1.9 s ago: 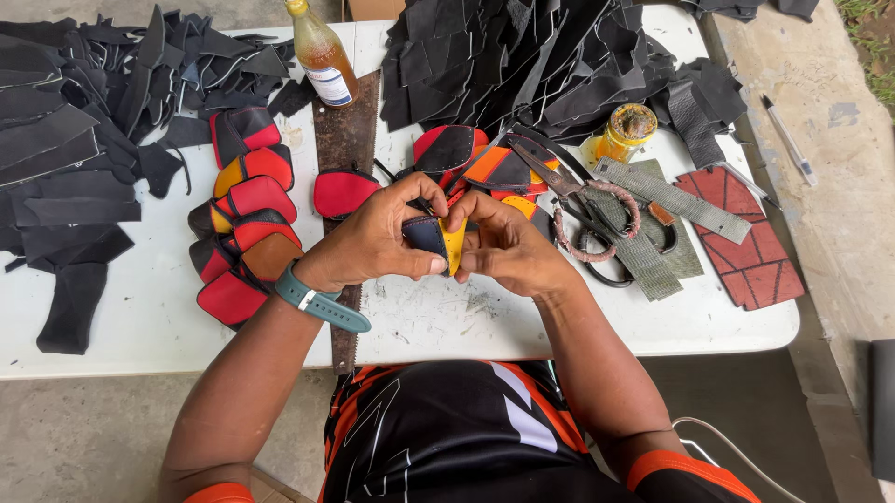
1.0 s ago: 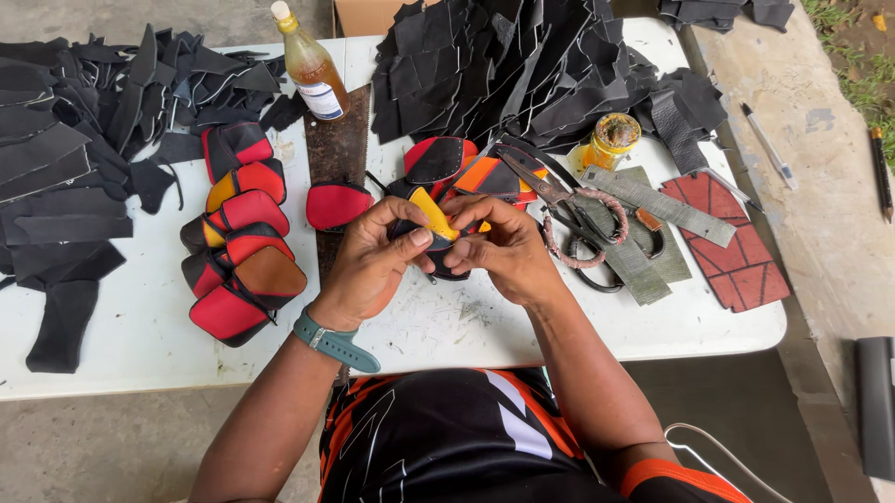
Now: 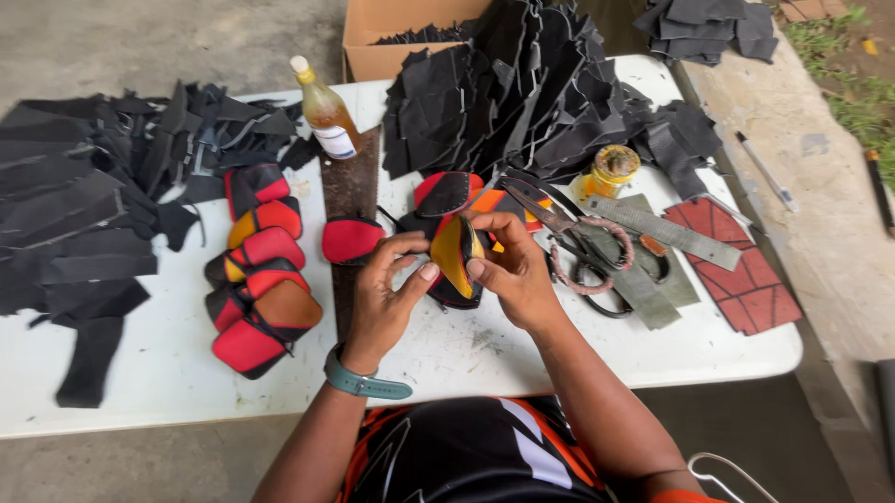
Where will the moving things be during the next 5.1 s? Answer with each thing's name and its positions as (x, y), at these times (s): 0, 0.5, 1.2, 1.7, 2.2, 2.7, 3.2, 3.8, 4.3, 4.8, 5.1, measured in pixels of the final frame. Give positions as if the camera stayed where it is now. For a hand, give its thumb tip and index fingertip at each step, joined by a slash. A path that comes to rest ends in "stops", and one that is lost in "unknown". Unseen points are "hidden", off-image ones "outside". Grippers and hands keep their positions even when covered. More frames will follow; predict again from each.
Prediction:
yellow and navy leather pouch: (456, 257) (454, 267) (446, 281) (464, 346) (463, 324) (453, 330) (441, 309) (443, 295) (440, 285) (439, 264) (438, 263)
left hand: (432, 268)/(427, 246) (441, 260)/(446, 227) (436, 294)/(428, 281) (466, 356)/(458, 347) (458, 332)/(431, 323) (448, 331)/(451, 329) (441, 304)/(434, 306) (445, 329)/(441, 279) (438, 299)/(436, 260) (429, 268)/(424, 238) (436, 274)/(428, 241)
right hand: (474, 267)/(476, 227) (456, 277)/(455, 240) (461, 338)/(453, 241) (474, 346)/(472, 324) (471, 326)/(487, 300) (470, 326)/(483, 290) (454, 309)/(465, 277) (457, 320)/(461, 265) (451, 299)/(461, 259) (455, 265)/(463, 240) (448, 274)/(461, 242)

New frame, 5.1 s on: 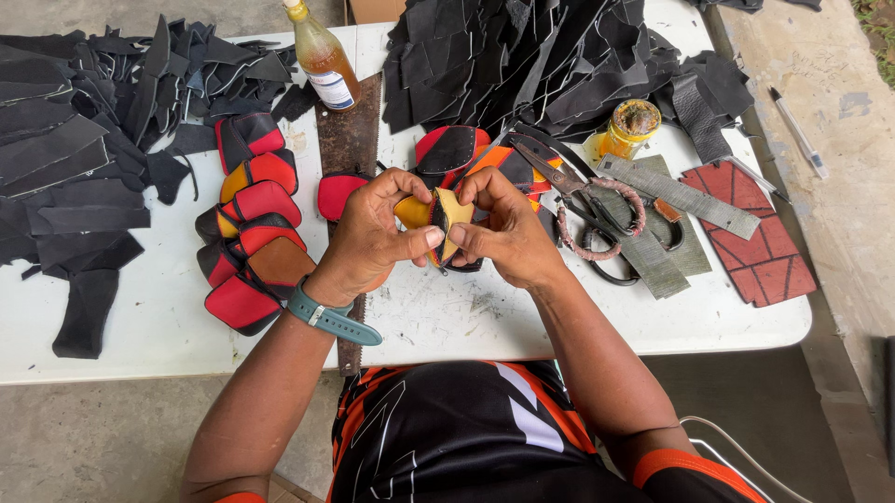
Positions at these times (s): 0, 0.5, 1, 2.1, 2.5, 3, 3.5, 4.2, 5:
yellow and navy leather pouch: (439, 221) (438, 230) (436, 235) (437, 238) (432, 239) (431, 247) (428, 263) (433, 281) (407, 274)
left hand: (436, 233)/(429, 197) (441, 254)/(433, 209) (444, 261)/(429, 219) (433, 259)/(433, 207) (423, 247)/(417, 198) (428, 268)/(427, 210) (446, 282)/(428, 249) (440, 304)/(428, 267) (420, 239)/(412, 241)
right hand: (450, 233)/(465, 199) (455, 260)/(464, 218) (456, 265)/(467, 222) (444, 271)/(452, 228) (458, 262)/(454, 216) (439, 290)/(448, 225) (443, 258)/(443, 247) (452, 250)/(455, 231) (432, 238)/(431, 225)

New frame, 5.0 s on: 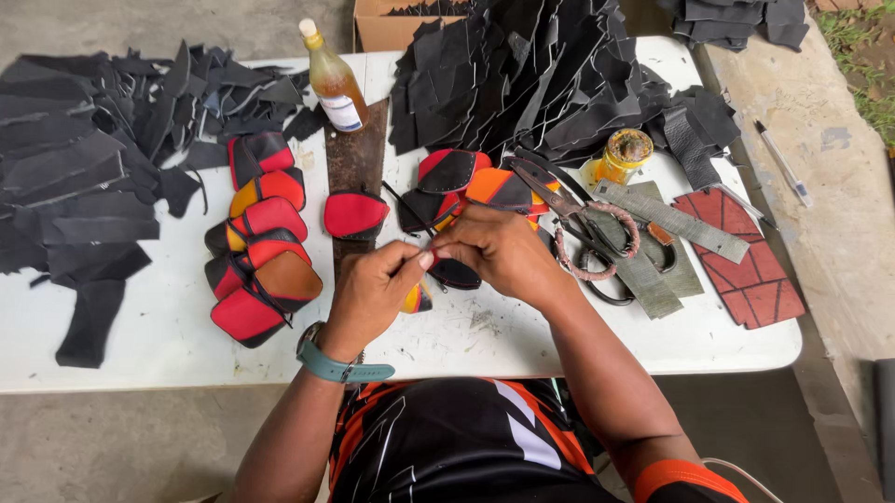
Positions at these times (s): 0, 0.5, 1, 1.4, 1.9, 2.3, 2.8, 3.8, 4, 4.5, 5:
yellow and navy leather pouch: (415, 289) (410, 246) (437, 224) (437, 234) (441, 233) (443, 235) (428, 230) (419, 238) (418, 240) (414, 239) (417, 246)
left hand: (429, 256)/(421, 258) (382, 231)/(395, 215) (422, 238)/(421, 222) (429, 241)/(418, 231) (397, 240)/(428, 216) (413, 249)/(429, 214) (433, 244)/(419, 235) (420, 253)/(405, 242) (420, 255)/(401, 243) (418, 255)/(395, 248) (413, 268)/(386, 258)
right hand: (441, 255)/(440, 243) (536, 259)/(543, 258) (496, 218)/(495, 214) (492, 213)/(493, 206) (464, 236)/(485, 211) (463, 237)/(485, 214) (453, 243)/(475, 214) (470, 222)/(472, 222) (463, 225)/(467, 224) (455, 241)/(459, 234) (450, 243)/(450, 236)

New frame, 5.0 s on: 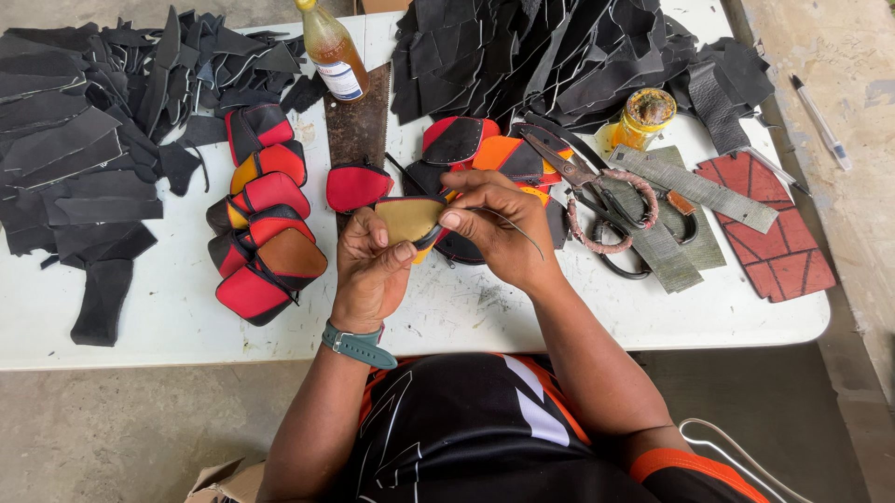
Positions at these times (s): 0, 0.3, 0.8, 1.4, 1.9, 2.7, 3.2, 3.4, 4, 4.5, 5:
yellow and navy leather pouch: (411, 224) (428, 224) (422, 228) (419, 230) (421, 237) (417, 251) (442, 249) (445, 238) (443, 230) (396, 216) (403, 233)
left hand: (408, 246)/(380, 236) (412, 254)/(403, 216) (420, 263)/(395, 228) (420, 260)/(396, 230) (427, 246)/(402, 209) (422, 284)/(391, 232) (418, 261)/(416, 202) (415, 262)/(427, 203) (412, 247)/(429, 188) (403, 244)/(376, 183) (399, 269)/(386, 201)
right hand: (445, 219)/(446, 212) (437, 232)/(443, 222) (450, 228)/(456, 219) (446, 228)/(452, 220) (435, 239)/(451, 232) (459, 236)/(463, 226) (444, 243)/(449, 236) (450, 232)/(456, 225) (458, 223)/(463, 216) (446, 281)/(450, 269) (448, 236)/(452, 226)

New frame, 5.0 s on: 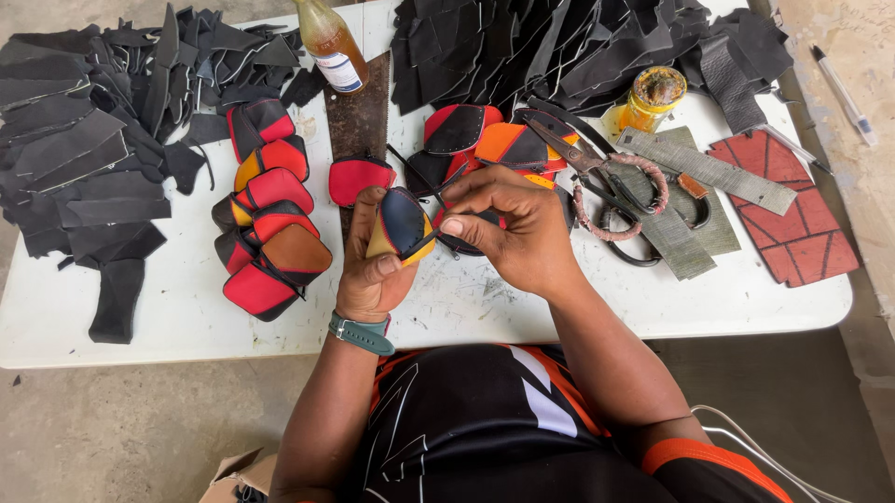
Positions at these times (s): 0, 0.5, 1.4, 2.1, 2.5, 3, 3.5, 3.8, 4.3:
yellow and navy leather pouch: (400, 226) (401, 225) (418, 224) (423, 233) (426, 231) (454, 265) (462, 248) (459, 251) (414, 206)
left hand: (397, 263)/(383, 194) (394, 262)/(386, 193) (414, 247)/(406, 193) (410, 263)/(411, 205) (418, 267)/(414, 203) (464, 322)/(467, 199) (488, 287)/(464, 222) (486, 285)/(466, 234) (439, 245)/(413, 187)
right hand: (445, 228)/(449, 217) (443, 235)/(449, 226) (445, 232)/(440, 224) (448, 230)/(453, 227) (449, 244)/(458, 200) (466, 275)/(466, 227) (484, 240)/(484, 224) (487, 255)/(485, 243) (605, 208)/(619, 172)

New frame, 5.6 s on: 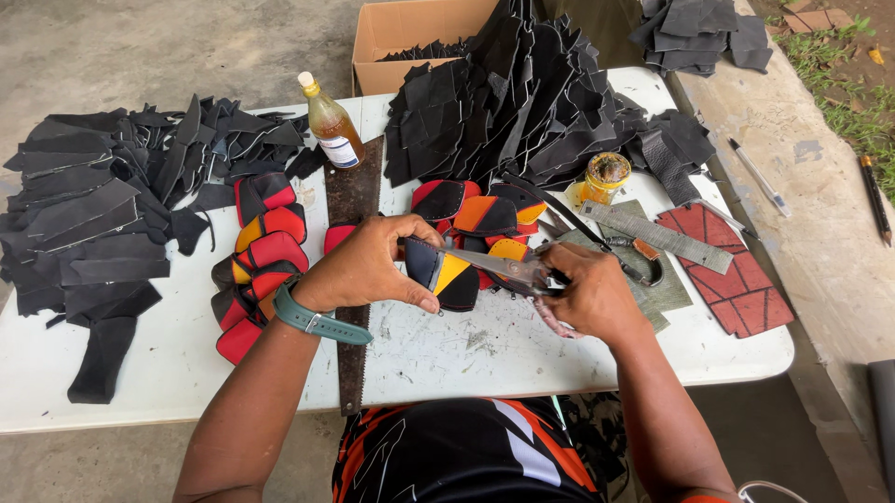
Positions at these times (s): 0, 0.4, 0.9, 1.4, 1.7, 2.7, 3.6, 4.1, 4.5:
yellow and navy leather pouch: (435, 267) (424, 281) (446, 246) (446, 264) (449, 263) (454, 274) (443, 271) (434, 268) (441, 248)
large scissors with wrapped handles: (526, 275) (601, 260) stops
left hand: (436, 312)/(440, 253) (451, 310)/(436, 277) (440, 269)/(424, 261) (458, 279)/(435, 269) (459, 280)/(446, 271) (440, 283)/(421, 260) (445, 288)/(428, 244) (452, 284)/(430, 244) (448, 272)/(428, 222)
right hand: (545, 289)/(552, 269) (602, 276)/(623, 230) (455, 280)/(441, 244) (476, 265)/(441, 247) (476, 272)/(444, 255) (497, 254)/(452, 247) (483, 269)/(447, 259) (470, 263)/(432, 258) (475, 258)/(471, 224)

